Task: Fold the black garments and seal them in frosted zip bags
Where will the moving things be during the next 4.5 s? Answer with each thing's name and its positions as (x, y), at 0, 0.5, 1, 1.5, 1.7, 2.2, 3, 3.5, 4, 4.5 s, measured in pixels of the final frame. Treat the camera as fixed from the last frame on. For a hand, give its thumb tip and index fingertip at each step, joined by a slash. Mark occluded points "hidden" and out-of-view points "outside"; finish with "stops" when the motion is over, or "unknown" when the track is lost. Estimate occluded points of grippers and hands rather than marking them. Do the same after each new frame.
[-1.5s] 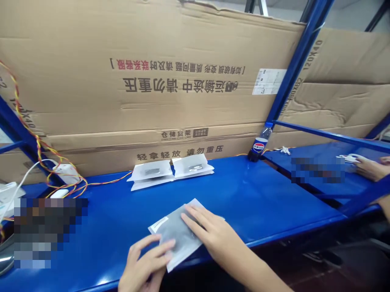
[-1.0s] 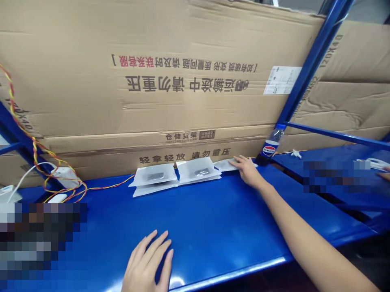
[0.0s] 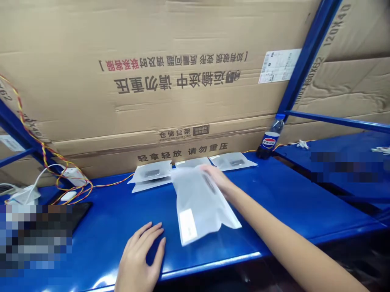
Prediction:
frosted zip bag: (202, 203) (191, 238) (168, 221) (170, 219) (173, 223) (173, 220) (177, 221) (180, 227) (167, 222) (139, 228)
black shorts: hidden hidden hidden hidden hidden hidden hidden hidden (191, 189) (196, 214)
left hand: (163, 241)/(164, 230) (184, 192)/(179, 201) (175, 180)/(173, 188) (173, 180)/(173, 186) (173, 181)/(173, 187) (171, 180)/(172, 186) (174, 182)/(175, 188) (176, 180)/(178, 184) (161, 179)/(161, 188) (165, 207)/(168, 201)
right hand: (194, 172)/(197, 178) (180, 187)/(189, 197) (174, 202)/(185, 216) (177, 218)/(193, 228) (177, 199)/(184, 201) (179, 199)/(180, 193) (185, 202)/(185, 199) (175, 210)/(184, 208) (195, 189)/(208, 192) (199, 232)/(194, 210)

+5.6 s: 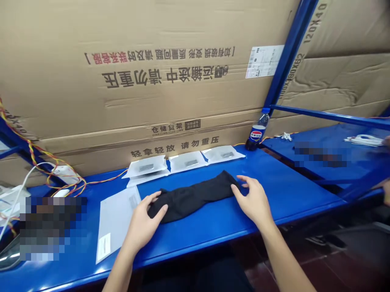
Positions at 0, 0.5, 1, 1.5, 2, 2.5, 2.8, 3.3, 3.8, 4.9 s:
black shorts: (194, 197) (199, 211) (201, 213) (196, 215) (188, 225) (187, 220) (187, 221) (188, 216) (190, 218) (194, 205)
left hand: (165, 203)/(163, 192) (154, 239)/(167, 238) (170, 231)/(178, 220) (179, 204)/(179, 201) (176, 183)/(168, 189) (174, 177)/(168, 185) (174, 181)/(170, 184) (174, 181)/(169, 183) (170, 215)/(172, 211) (160, 208)/(166, 203)
right hand: (232, 183)/(236, 179) (250, 195)/(248, 201) (229, 203)/(227, 205) (221, 192)/(216, 193) (200, 169)/(206, 175) (203, 173)/(206, 174) (203, 175)/(205, 173) (204, 174)/(207, 172) (223, 205)/(220, 200) (221, 190)/(225, 190)

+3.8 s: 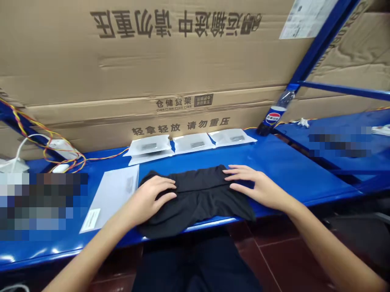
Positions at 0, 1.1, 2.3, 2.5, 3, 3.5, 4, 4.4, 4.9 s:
frosted zip bag: (113, 196) (113, 196) (113, 196) (113, 196) (118, 196) (163, 193) (160, 194) (162, 196) (162, 200)
black shorts: (195, 200) (198, 187) (190, 187) (182, 187) (181, 209) (240, 196) (177, 222) (173, 207) hidden
left hand: (174, 196)/(176, 191) (163, 188)/(169, 183) (166, 206)/(173, 203) (150, 199)/(161, 197) (132, 195)/(139, 187) (152, 210)/(171, 191) (159, 221)/(183, 186) (158, 215)/(176, 184) (150, 231)/(158, 223)
right hand: (231, 188)/(226, 183) (228, 173)/(232, 174) (203, 174)/(204, 173) (168, 200)/(164, 200) (171, 233)/(171, 191) (224, 199)/(233, 177) (175, 211)/(166, 205) (170, 206)/(158, 200) (174, 222)/(165, 218)

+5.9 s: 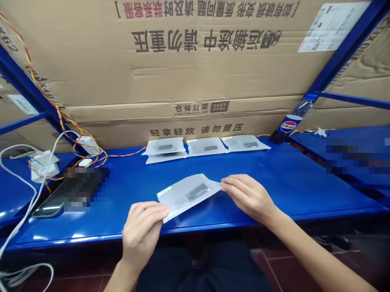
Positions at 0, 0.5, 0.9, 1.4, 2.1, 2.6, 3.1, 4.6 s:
frosted zip bag: (189, 194) (226, 141) (242, 139) (246, 139) stops
frosted zip bag: (206, 147) (206, 147) (206, 147) (206, 141) (187, 204) (191, 198) (170, 168) (173, 199)
left hand: (160, 212)/(170, 215) (183, 197)/(186, 188) (188, 198)/(190, 194) (186, 200)/(189, 198) (194, 162)/(192, 164) (192, 159)/(189, 172) (165, 140)/(159, 151) (170, 152)/(164, 163)
right hand: (225, 189)/(217, 190) (243, 147)/(225, 138) (241, 146)/(236, 141) (208, 140)/(210, 142) (187, 170)/(192, 175) (186, 162)/(195, 171) (182, 173)/(195, 178) (203, 161)/(209, 155)

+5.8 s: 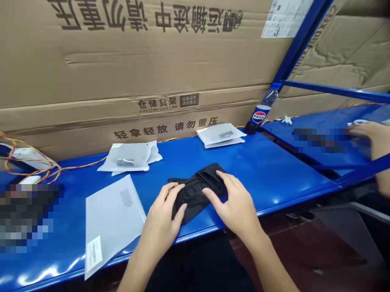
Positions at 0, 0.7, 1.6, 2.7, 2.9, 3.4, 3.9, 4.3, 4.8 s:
black shorts: (198, 191) (194, 186) (199, 205) (187, 207) (188, 207) (182, 203) (187, 210) (190, 204) (184, 192)
left hand: (181, 203)/(185, 187) (160, 184)/(160, 185) (179, 195)/(181, 194) (166, 168)/(164, 171) (165, 169)/(164, 171) (164, 167)/(160, 169) (162, 263)/(161, 246) (140, 216)/(141, 214) (157, 205)/(165, 199)
right hand: (208, 186)/(213, 173) (229, 165)/(231, 166) (230, 184)/(221, 180) (202, 161)/(206, 160) (203, 161)/(207, 160) (214, 158)/(215, 157) (245, 230)/(230, 213) (246, 191)/(239, 184) (212, 176)/(215, 173)

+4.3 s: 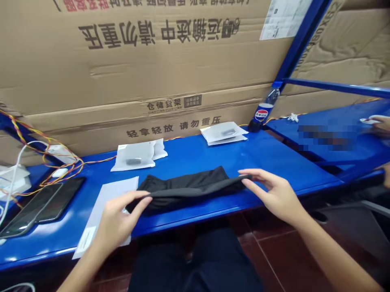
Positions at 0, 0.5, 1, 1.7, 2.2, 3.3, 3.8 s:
frosted zip bag: (110, 207) (110, 207) (110, 207) (110, 207) (110, 207) (150, 200) (167, 195)
black shorts: (192, 190) (187, 181) (205, 177) (199, 181) (187, 182) (249, 183) (179, 221)
left hand: (150, 196)/(150, 196) (164, 190)/(170, 186) (178, 205)/(184, 201) (174, 205)/(180, 204) (170, 207)/(177, 205) (149, 216)/(169, 197) (164, 219)/(183, 186)
right hand: (242, 180)/(237, 175) (213, 169)/(216, 167) unknown

